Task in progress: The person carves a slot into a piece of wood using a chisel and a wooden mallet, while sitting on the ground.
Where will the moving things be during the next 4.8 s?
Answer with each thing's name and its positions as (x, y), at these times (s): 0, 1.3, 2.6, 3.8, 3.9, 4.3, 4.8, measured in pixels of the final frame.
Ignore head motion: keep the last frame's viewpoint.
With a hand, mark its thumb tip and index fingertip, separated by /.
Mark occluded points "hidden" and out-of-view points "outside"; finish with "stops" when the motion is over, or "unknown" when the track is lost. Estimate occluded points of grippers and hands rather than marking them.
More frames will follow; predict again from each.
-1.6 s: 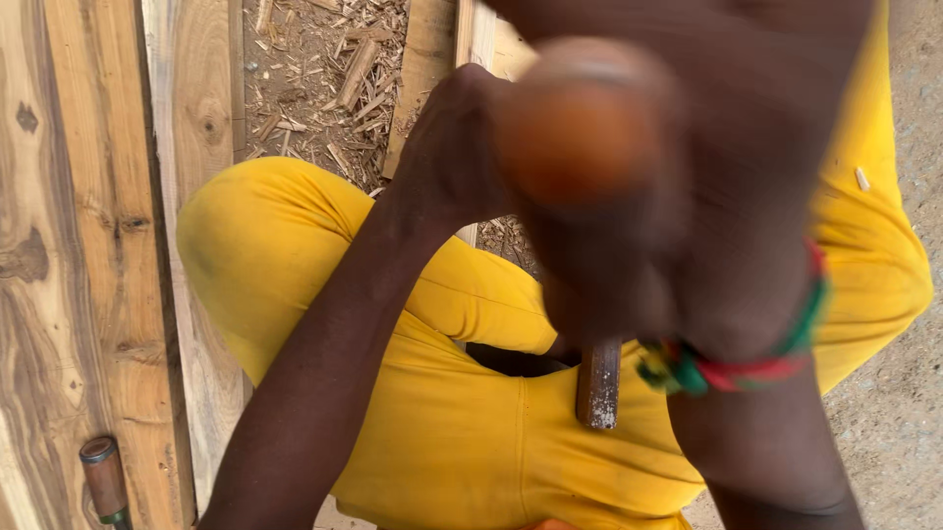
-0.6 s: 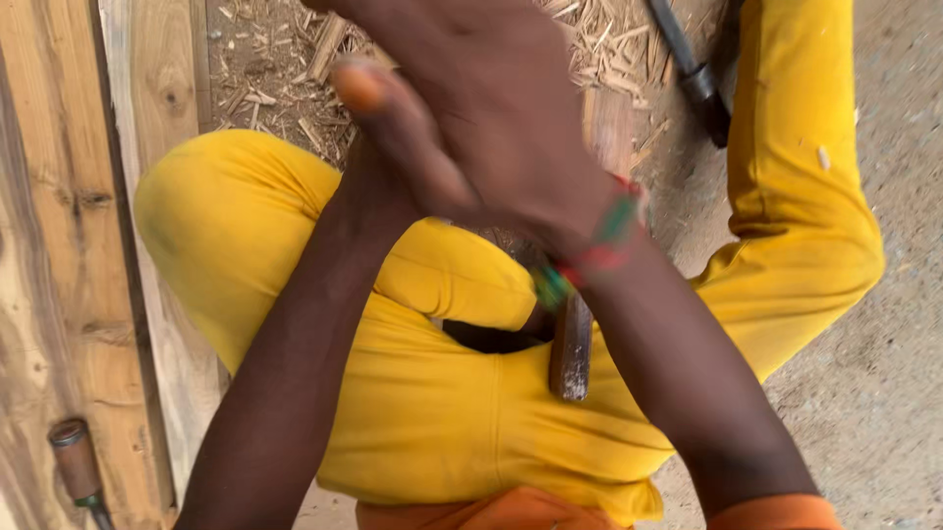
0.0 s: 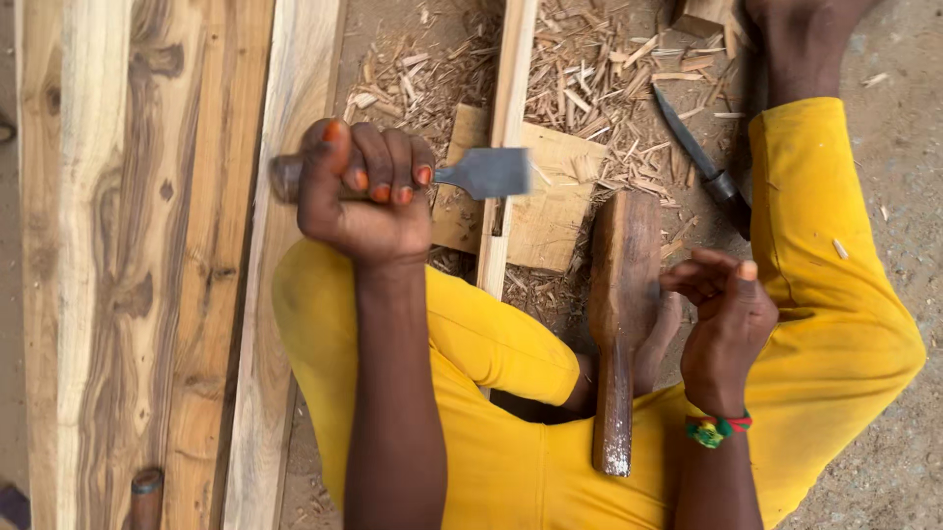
wide flat chisel with wooden handle: (405, 175) (472, 154) (401, 131) (482, 203) (473, 205) (415, 175) (476, 167)
left hand: (361, 134)/(374, 187) (506, 109)/(487, 127) (337, 66)/(347, 111) (530, 201)/(520, 219) (510, 181)/(507, 201) (397, 153)/(396, 188) (548, 163)/(528, 189)
right hand: (734, 263)/(684, 255) (641, 258)/(632, 247) (624, 254)/(615, 240) (627, 238)/(617, 227) (626, 238)/(616, 226) (621, 245)/(611, 231) (617, 240)/(609, 228)

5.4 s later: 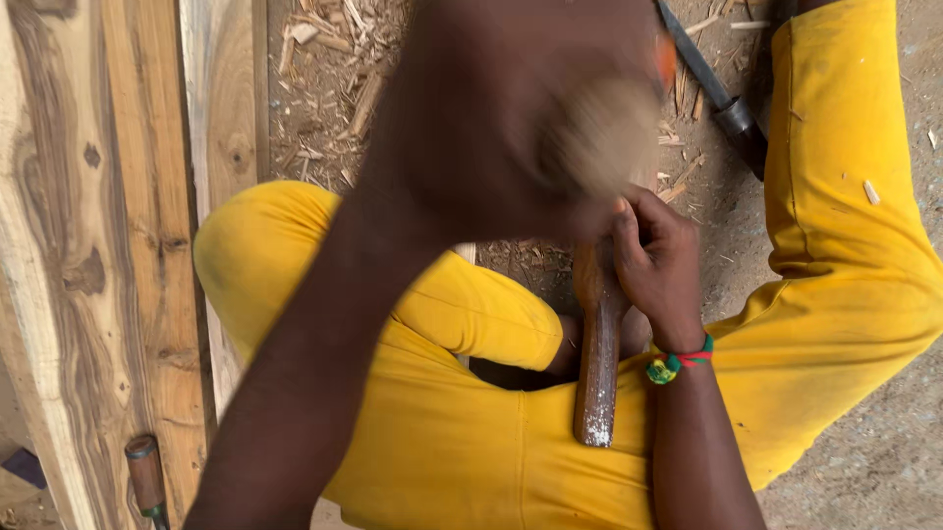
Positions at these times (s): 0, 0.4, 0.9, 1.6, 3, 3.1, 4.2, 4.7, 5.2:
wide flat chisel with wooden handle: (592, 135) (470, 154) (518, 174) (392, 165) hidden hidden (478, 126) hidden hidden
left hand: (607, 125)/(577, 147) (524, 146)/(486, 178) (557, 173)/(530, 185) (438, 122)/(430, 166) (430, 149)/(477, 70) (406, 142)/(473, 67) (535, 96)/(492, 143) (536, 140)/(516, 102) (503, 107)/(527, 58)
right hand: (618, 213)/(607, 202) (608, 199)/(601, 189) (614, 200)/(604, 187) (619, 226)/(611, 206) (299, 154)/(304, 70) (297, 154)/(305, 64) (663, 186)/(642, 178) (295, 64)/(324, 7) (343, 69)/(355, 17)

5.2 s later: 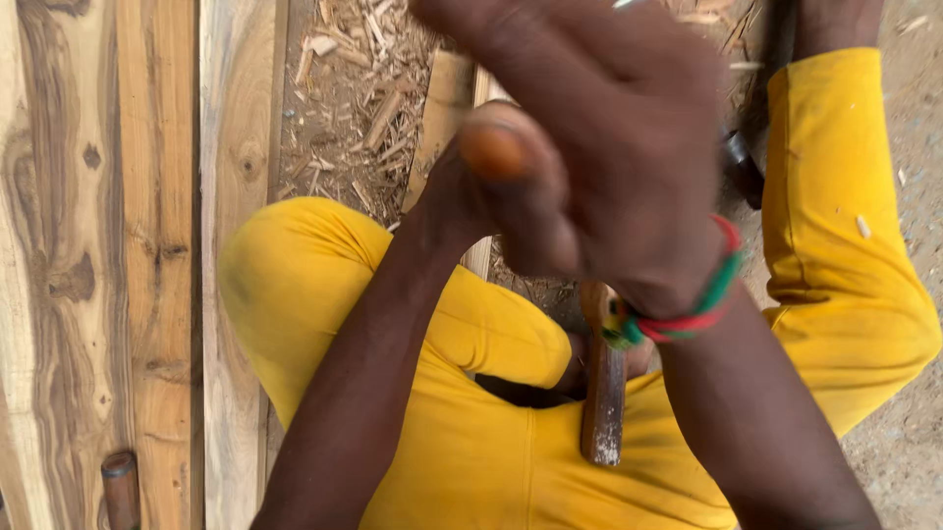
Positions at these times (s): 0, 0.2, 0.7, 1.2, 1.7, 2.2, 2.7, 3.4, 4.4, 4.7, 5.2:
wide flat chisel with wooden handle: hidden hidden hidden (468, 106) (402, 77) (549, 152) (386, 125) (698, 168) (590, 143) (557, 120) (561, 111)
left hand: (545, 144)/(566, 97) (562, 130)/(591, 90) (570, 178)/(551, 159) (498, 63)/(483, 97) (455, 30)/(438, 94) (572, 140)/(554, 149) (391, 84)/(411, 112) (650, 296)/(666, 275) (635, 181)/(620, 129) (620, 153)/(588, 127) (619, 136)/(584, 117)
right hand: (414, 106)/(421, 53) (387, 95)/(396, 25) (384, 78)/(418, 62) (633, 193)/(602, 186) (529, 216)/(496, 177) (609, 227)/(594, 199) (647, 247)/(628, 225) (682, 135)/(686, 133) (661, 235)/(640, 219) (673, 237)/(652, 218) (774, 211)/(748, 177)

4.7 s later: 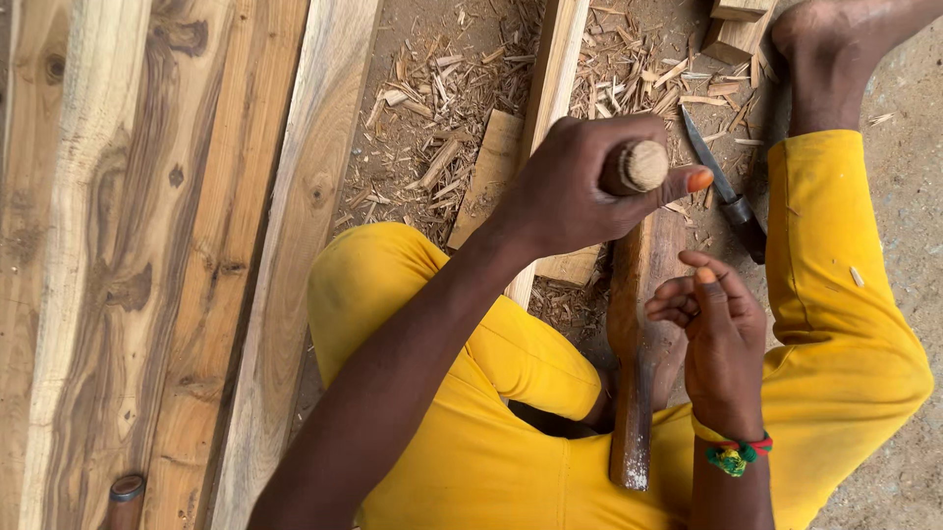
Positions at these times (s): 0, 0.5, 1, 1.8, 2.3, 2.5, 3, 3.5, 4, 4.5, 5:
wide flat chisel with wooden handle: (631, 168) (619, 165) (636, 198) hidden hidden hidden hidden (584, 194) (570, 180) (556, 165) (540, 149)
left hand: (688, 195)/(655, 175) (673, 187)/(635, 172) (661, 209)/(627, 204) (647, 223)/(645, 183) (625, 219)/(617, 191) (634, 219)/(634, 177) (593, 217)/(595, 194) (599, 212)/(598, 189) (593, 224)/(596, 183) (608, 204)/(607, 153) (589, 151)/(558, 170)
right hand: (708, 279)/(685, 263) (837, 234)/(806, 212) (652, 149)/(641, 143) (565, 113)/(558, 142) (598, 123)/(548, 134) (560, 125)/(526, 142) (541, 154)/(542, 180) (522, 168)/(540, 186) (529, 116)/(535, 159) (544, 119)/(536, 143) (709, 72)/(633, 76)

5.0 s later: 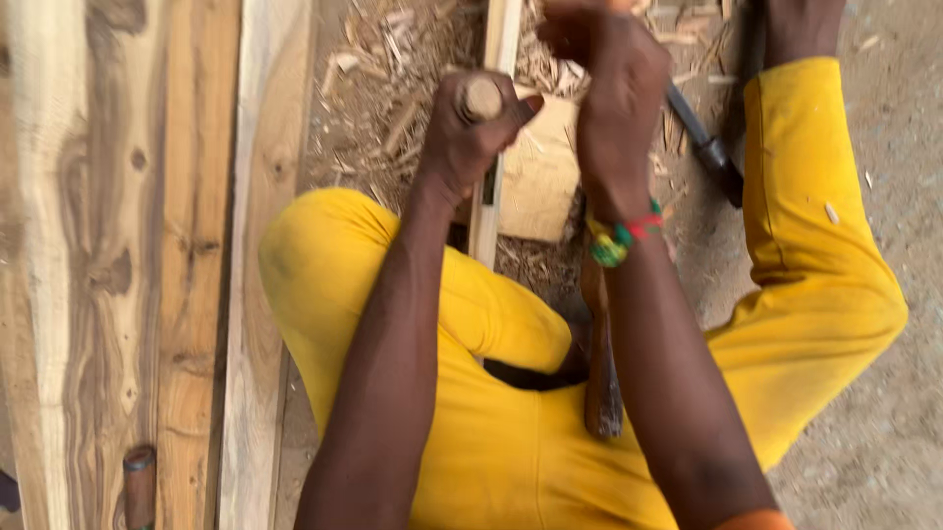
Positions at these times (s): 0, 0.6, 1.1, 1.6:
wide flat chisel with wooden handle: (480, 110) (445, 126) (481, 117) (450, 143)
left hand: (531, 107)/(503, 131) (472, 87)/(462, 75) (527, 89)/(508, 110) (470, 117)/(464, 120)
right hand: (618, 8)/(552, 20) (730, 193)/(686, 191) (670, 187)/(643, 183) (653, 190)/(631, 186)

